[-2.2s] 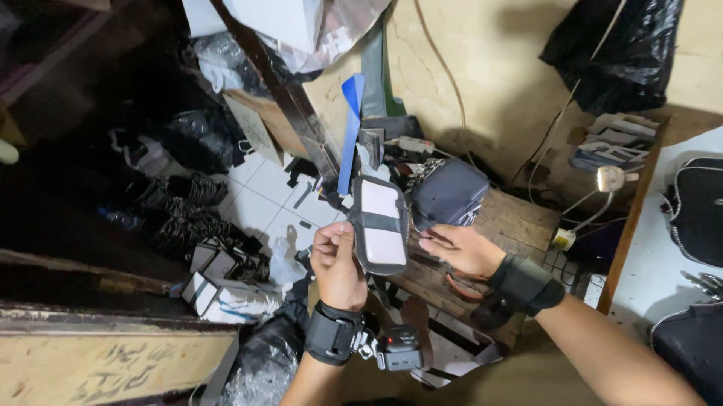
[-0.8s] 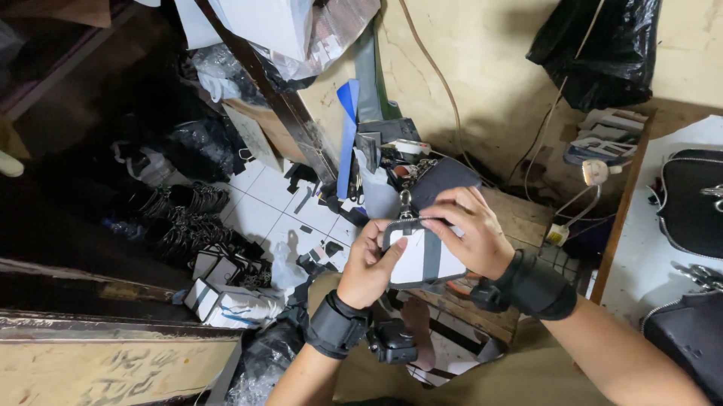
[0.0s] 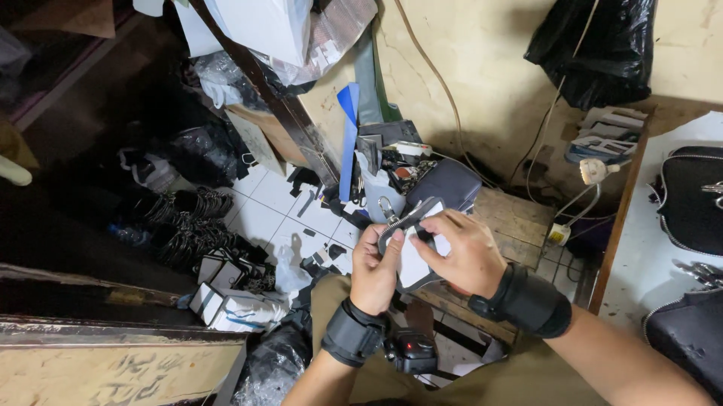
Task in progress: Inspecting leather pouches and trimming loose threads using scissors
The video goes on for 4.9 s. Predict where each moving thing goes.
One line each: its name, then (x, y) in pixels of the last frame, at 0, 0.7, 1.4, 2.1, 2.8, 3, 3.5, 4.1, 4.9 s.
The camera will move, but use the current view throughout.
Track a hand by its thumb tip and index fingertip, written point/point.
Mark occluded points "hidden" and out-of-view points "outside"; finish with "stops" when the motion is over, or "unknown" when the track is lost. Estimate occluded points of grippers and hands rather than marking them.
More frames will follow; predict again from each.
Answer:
left hand: (396, 230)/(398, 232) (398, 235)/(401, 239) (393, 234)/(396, 236) (398, 238)/(401, 238) (394, 243)/(396, 242) (384, 232)/(385, 234) stops
right hand: (417, 237)/(424, 228) (423, 238)/(419, 236) (429, 235)/(424, 227) (424, 234)/(421, 230) (424, 245)/(414, 245) (432, 234)/(421, 227) (426, 230)/(421, 220) stops

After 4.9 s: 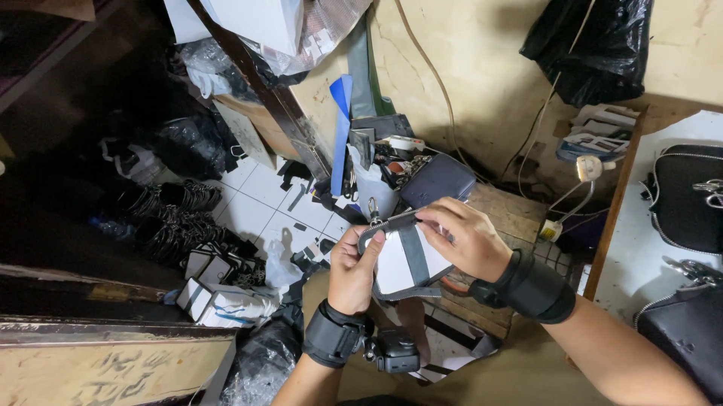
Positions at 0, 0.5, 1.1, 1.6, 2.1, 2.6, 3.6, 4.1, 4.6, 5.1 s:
black leather zip pouch with metal clasp: (407, 255) (407, 256) (406, 259) (408, 260) (409, 258) (399, 252) (370, 253) (360, 249) (348, 245) (362, 244)
orange-handled scissors: (448, 282) (448, 282) (448, 282) (448, 282) (448, 282) (448, 282) (442, 269) (437, 257) (421, 255) (403, 251)
left hand: (377, 232)/(378, 233) (381, 230)/(381, 233) (380, 230)/(381, 234) (382, 232)/(382, 236) (384, 231)/(384, 235) (369, 228)/(370, 232) (335, 234)/(335, 239) (323, 236)/(324, 241) (318, 238)/(319, 244) (335, 240)/(334, 247)
right hand: (422, 224)/(419, 219) (429, 221)/(425, 221) (431, 228)/(429, 224) (434, 226)/(429, 221) (438, 225)/(434, 221) (433, 213)/(429, 212) (451, 272)/(455, 263) (454, 272)/(450, 248) (443, 271)/(424, 240) (410, 276)/(413, 238)

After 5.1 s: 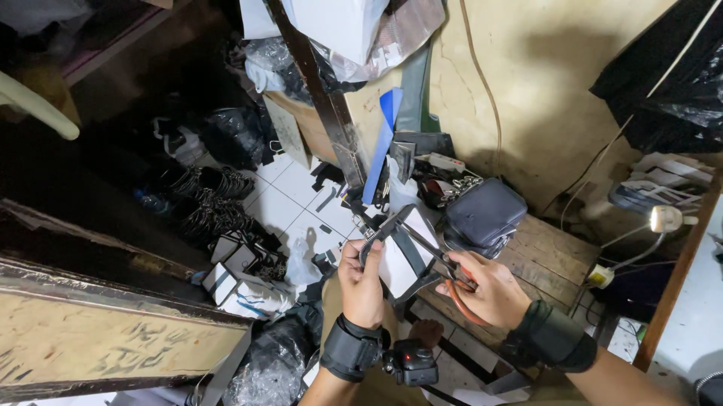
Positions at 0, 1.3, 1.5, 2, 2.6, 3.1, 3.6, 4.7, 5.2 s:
black leather zip pouch with metal clasp: (401, 251) (402, 253) (401, 253) (402, 253) (405, 257) (396, 251) (407, 255) (385, 247) (395, 250)
orange-handled scissors: (448, 265) (452, 260) (453, 256) (453, 255) (453, 258) (455, 258) (450, 262) (471, 258) (474, 284)
left hand: (375, 244)/(373, 251) (369, 241)/(367, 249) (367, 240)/(367, 247) (370, 238)/(369, 247) (372, 241)/(372, 249) (365, 237)/(366, 245) (376, 239)/(374, 246) (359, 236)/(359, 243) (370, 237)/(368, 243)
right hand: (441, 292)/(449, 254) (458, 281)/(453, 247) (460, 281)/(454, 246) (460, 279)/(456, 247) (459, 279)/(454, 247) (465, 279)/(459, 250) (460, 281)/(450, 253) (477, 272)/(475, 245) (470, 295)/(490, 284)

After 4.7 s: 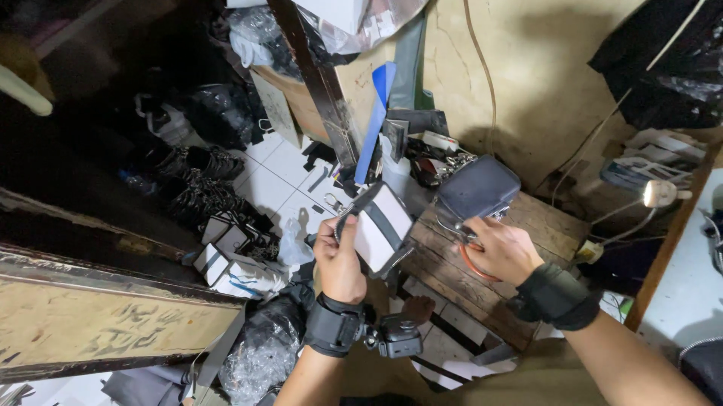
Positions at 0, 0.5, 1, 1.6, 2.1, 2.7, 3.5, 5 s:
black leather zip pouch with metal clasp: (377, 227) (388, 230) (420, 242) (441, 223) (441, 255) (446, 265) (410, 242) (404, 236)
orange-handled scissors: (463, 237) (466, 262) (470, 270) (478, 285) (478, 285) (469, 274) (462, 266) (444, 246)
left hand: (350, 216)/(350, 223) (361, 217)/(359, 223) (399, 221)/(394, 226) (407, 231)/(399, 221) (422, 242)/(424, 228) (428, 245)/(430, 232) (373, 229)/(370, 221) (379, 237)/(375, 229)
right hand: (468, 250)/(467, 224) (461, 273)/(481, 262) (427, 275)/(424, 231) (465, 211)/(458, 200) (448, 230)/(447, 214) (456, 231)/(454, 229) (464, 280)/(467, 253) (447, 264)/(440, 231)

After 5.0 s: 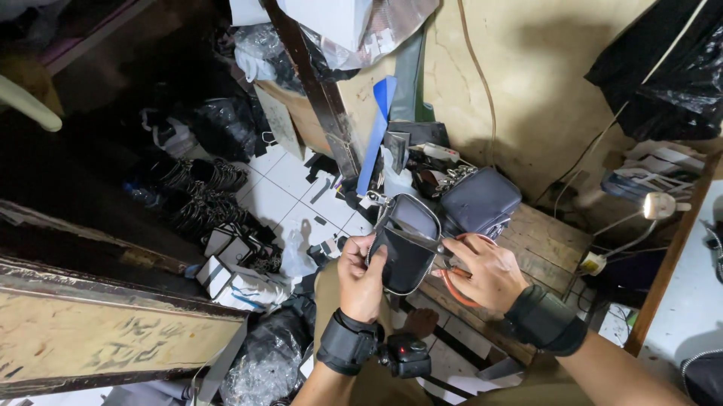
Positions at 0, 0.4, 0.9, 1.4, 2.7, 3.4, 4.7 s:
black leather zip pouch with metal clasp: (406, 245) (407, 247) (393, 243) (436, 235) outside outside hidden
orange-handled scissors: (445, 255) (445, 255) (457, 244) (456, 277) hidden hidden (469, 282)
dark navy leather zip pouch: (481, 198) (481, 198) (481, 198) (481, 198) (481, 198) (436, 190) (474, 190)
left hand: (381, 245)/(377, 238) (384, 247)/(380, 241) (365, 238)/(362, 231) (393, 224)/(392, 218) outside outside/(721, 175) (446, 212)/(425, 191)
right hand: (449, 273)/(441, 241) (448, 274)/(439, 243) (454, 260)/(455, 232) (455, 282)/(456, 275) (554, 303)/(557, 300) (469, 211)/(472, 208) (478, 228)/(489, 210)

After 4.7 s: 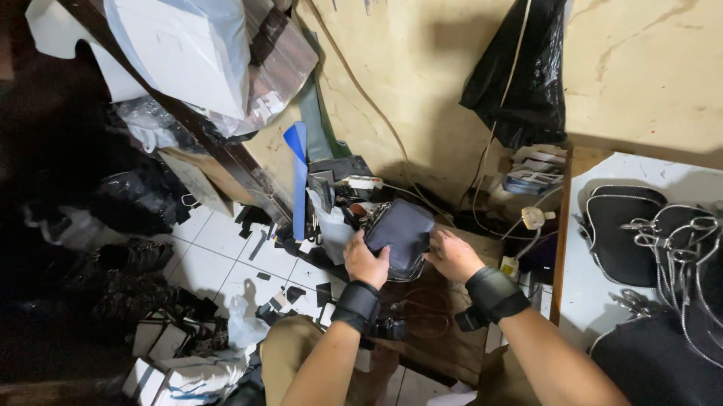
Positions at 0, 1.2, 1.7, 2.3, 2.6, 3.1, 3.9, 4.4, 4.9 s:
dark navy leather zip pouch: (399, 231) (388, 314) (391, 324) (385, 321) (384, 320) (383, 321) (383, 326) stops
left hand: (386, 246)/(362, 230) (370, 282)/(362, 263) (363, 276)/(367, 273) (369, 275)/(376, 275) (367, 277)/(373, 277) (368, 278)/(373, 280) (371, 280)/(376, 282) (370, 277)/(375, 277) (365, 273)/(369, 272)
right hand: (419, 256)/(426, 235) (398, 260)/(403, 260) (389, 274)/(385, 257) (381, 283)/(385, 272) (386, 278)/(380, 275) (390, 274)/(387, 273) (384, 282)/(384, 283) (387, 280)/(384, 274) (392, 273)/(390, 272)

